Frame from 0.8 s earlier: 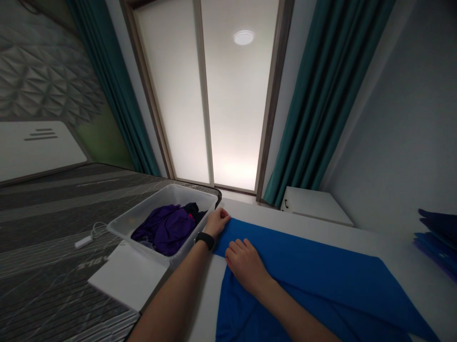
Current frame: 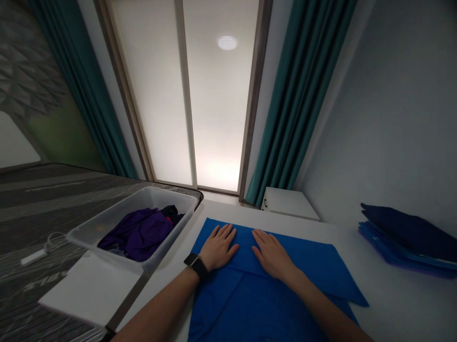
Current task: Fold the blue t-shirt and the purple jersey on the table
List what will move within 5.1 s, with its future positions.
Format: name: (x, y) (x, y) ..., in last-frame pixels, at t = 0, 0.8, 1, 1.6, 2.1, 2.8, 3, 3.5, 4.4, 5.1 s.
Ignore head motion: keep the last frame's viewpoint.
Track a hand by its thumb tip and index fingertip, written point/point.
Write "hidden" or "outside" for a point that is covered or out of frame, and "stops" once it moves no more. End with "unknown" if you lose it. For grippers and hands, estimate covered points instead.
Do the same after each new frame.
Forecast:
blue t-shirt with white print: (268, 290) (270, 287) (268, 288) (260, 276) (259, 276) (257, 278) (259, 280) (274, 287) (269, 284) (268, 284)
left hand: (239, 245)/(238, 230) (271, 260)/(274, 243) (304, 268)/(307, 253) (339, 270)/(334, 254) (337, 271)/(336, 255) (346, 273)/(334, 254) (345, 272)/(333, 253) (313, 246)/(314, 242) (277, 235)/(276, 234) (276, 232)/(274, 234)
right hand: (253, 246)/(250, 233) (321, 243)/(312, 235) (349, 248)/(334, 241) (340, 247)/(332, 243) (331, 250)/(329, 247) (332, 242)/(331, 246) (334, 242)/(332, 244) (336, 249)/(332, 240) stops

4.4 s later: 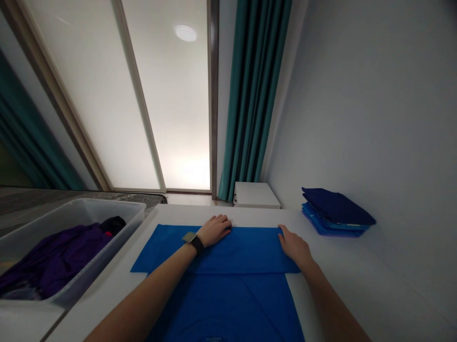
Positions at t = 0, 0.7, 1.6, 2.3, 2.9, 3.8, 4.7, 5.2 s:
blue t-shirt with white print: (223, 280) (222, 280) (221, 280) (223, 280) (218, 282) (216, 286) (219, 269) (220, 267)
left hand: (230, 230)/(230, 230) (230, 227)/(229, 229) (228, 234)/(229, 232) (225, 226)/(228, 225) (193, 240)/(196, 227) (208, 257)/(210, 238) (192, 235)/(193, 222) (178, 228)/(177, 219)
right hand: (281, 235)/(280, 228) (281, 235)/(279, 228) (282, 235)/(280, 227) (283, 234)/(281, 226) (250, 239)/(250, 228) (225, 251)/(231, 234) (246, 234)/(249, 223) (259, 231)/(267, 221)

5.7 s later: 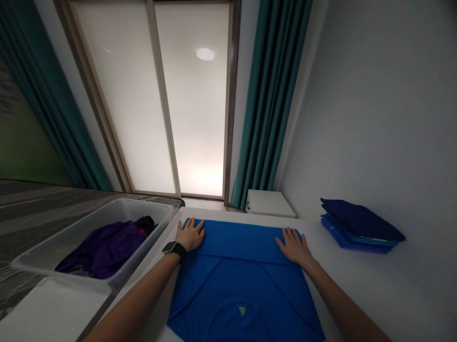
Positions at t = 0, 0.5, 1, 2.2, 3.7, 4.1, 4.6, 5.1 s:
left hand: (204, 230)/(203, 220) (229, 237)/(226, 224) (202, 230)/(202, 221) (202, 225)/(203, 224) (176, 276)/(182, 269) (178, 275)/(183, 270) (178, 272)/(182, 269) (188, 284)/(196, 276)
right hand: (277, 238)/(284, 229) (250, 235)/(255, 226) (280, 238)/(283, 229) (279, 236)/(278, 235) (315, 293)/(298, 274) (316, 294)/(294, 274) (318, 292)/(297, 271) (311, 294)/(291, 271)

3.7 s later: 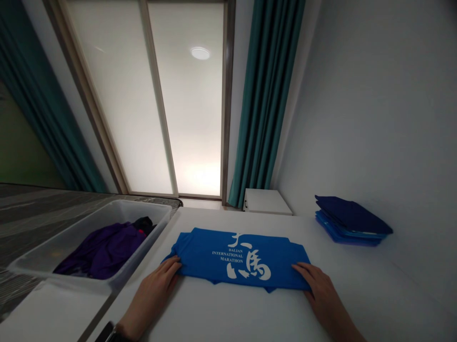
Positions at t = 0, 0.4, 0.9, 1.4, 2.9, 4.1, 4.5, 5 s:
left hand: (175, 274)/(181, 267) (178, 272)/(182, 268) (177, 270)/(182, 267) (188, 281)/(195, 273) (213, 287)/(215, 290) (205, 239)/(206, 233) (187, 235)/(192, 235) (186, 233)/(186, 236)
right hand: (309, 285)/(293, 268) (310, 286)/(290, 267) (312, 283)/(293, 265) (305, 286)/(287, 265) (280, 294)/(272, 297) (272, 247)/(269, 241) (275, 247)/(274, 244) (273, 247)/(275, 246)

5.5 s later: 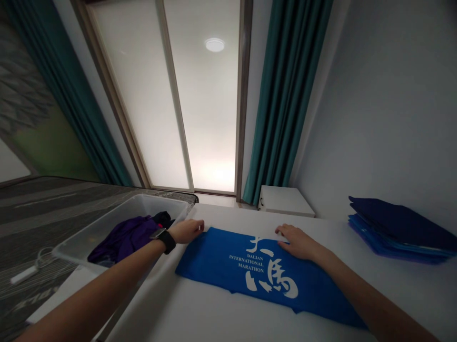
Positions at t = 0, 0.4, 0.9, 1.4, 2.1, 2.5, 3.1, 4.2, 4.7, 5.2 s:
blue t-shirt with white print: (258, 267) (263, 266) (261, 265) (261, 265) (263, 266) (259, 267) (260, 269) (260, 216) (255, 242) (256, 251)
left hand: (201, 231)/(202, 233) (200, 237)/(199, 239) (195, 244)/(191, 247) (189, 245)/(191, 244) (203, 260)/(209, 242) (217, 250)/(224, 237) (219, 240)/(221, 232) (218, 199)/(217, 199) (203, 247)/(210, 247) (197, 254)/(207, 253)
right hand: (278, 243)/(275, 235) (221, 233)/(215, 231) (205, 234)/(207, 233) (203, 238)/(199, 234) (213, 252)/(212, 235) (263, 245)/(257, 235) (299, 255)/(295, 247) (309, 211)/(307, 211) (327, 269)/(313, 265) (334, 287)/(319, 283)

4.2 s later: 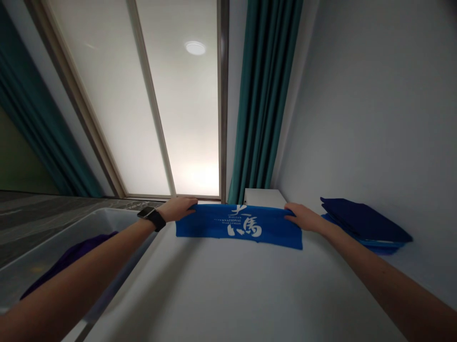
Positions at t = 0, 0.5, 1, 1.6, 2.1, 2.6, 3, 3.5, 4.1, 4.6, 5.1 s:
blue t-shirt with white print: (239, 225) (234, 253) (235, 264) (237, 271) (235, 273) (238, 274) (246, 287) (246, 290) (241, 289) (243, 286) (246, 283)
left hand: (194, 210)/(194, 210) (177, 265)/(185, 264) (168, 275)/(181, 273) (167, 287)/(178, 281) (167, 292)/(179, 283) (166, 299)/(179, 291) (171, 325)/(181, 313) (164, 301)/(169, 306) (171, 312)/(169, 313) (172, 301)/(168, 310) (167, 265)/(169, 255)
right hand: (286, 216)/(284, 216) (303, 273)/(291, 271) (310, 292)/(297, 289) (322, 307)/(302, 298) (251, 277)/(240, 276) (236, 263)/(234, 247) (244, 274)/(241, 255) (193, 271)/(178, 272) (200, 255)/(198, 255) (200, 251)/(200, 249) (205, 245)/(210, 247)

